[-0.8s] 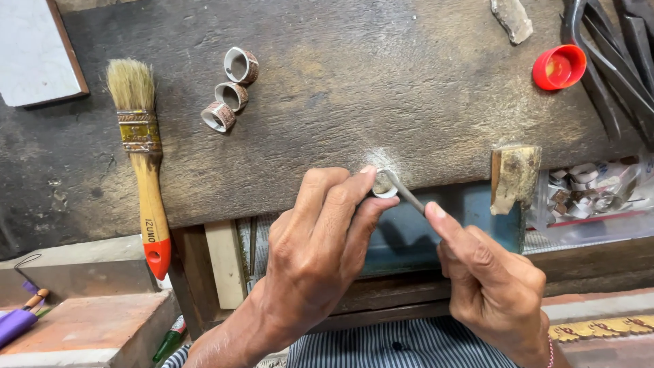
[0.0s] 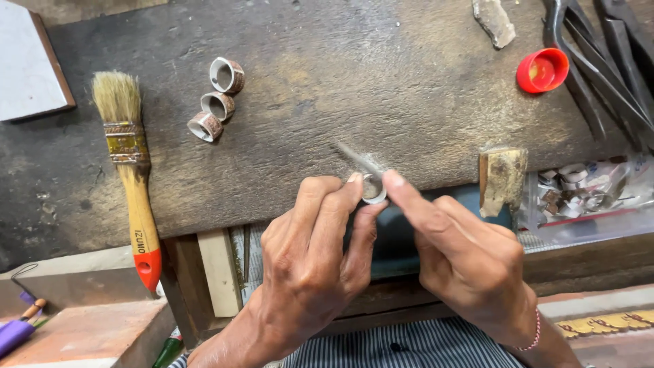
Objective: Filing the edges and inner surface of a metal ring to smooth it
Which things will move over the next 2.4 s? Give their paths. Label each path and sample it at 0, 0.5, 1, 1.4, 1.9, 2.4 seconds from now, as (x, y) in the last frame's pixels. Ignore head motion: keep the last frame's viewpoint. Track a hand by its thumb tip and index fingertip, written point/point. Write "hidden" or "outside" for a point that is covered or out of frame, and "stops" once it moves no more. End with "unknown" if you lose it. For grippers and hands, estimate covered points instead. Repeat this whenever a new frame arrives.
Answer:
slim metal hand file: (366, 166) (395, 202) (381, 188) (391, 182) (360, 170) (405, 194)
right hand: (420, 216)/(398, 181) (446, 242)/(424, 217) (439, 229)/(405, 204) (445, 229)/(423, 200) (420, 214)/(393, 186) (450, 237)/(434, 211)

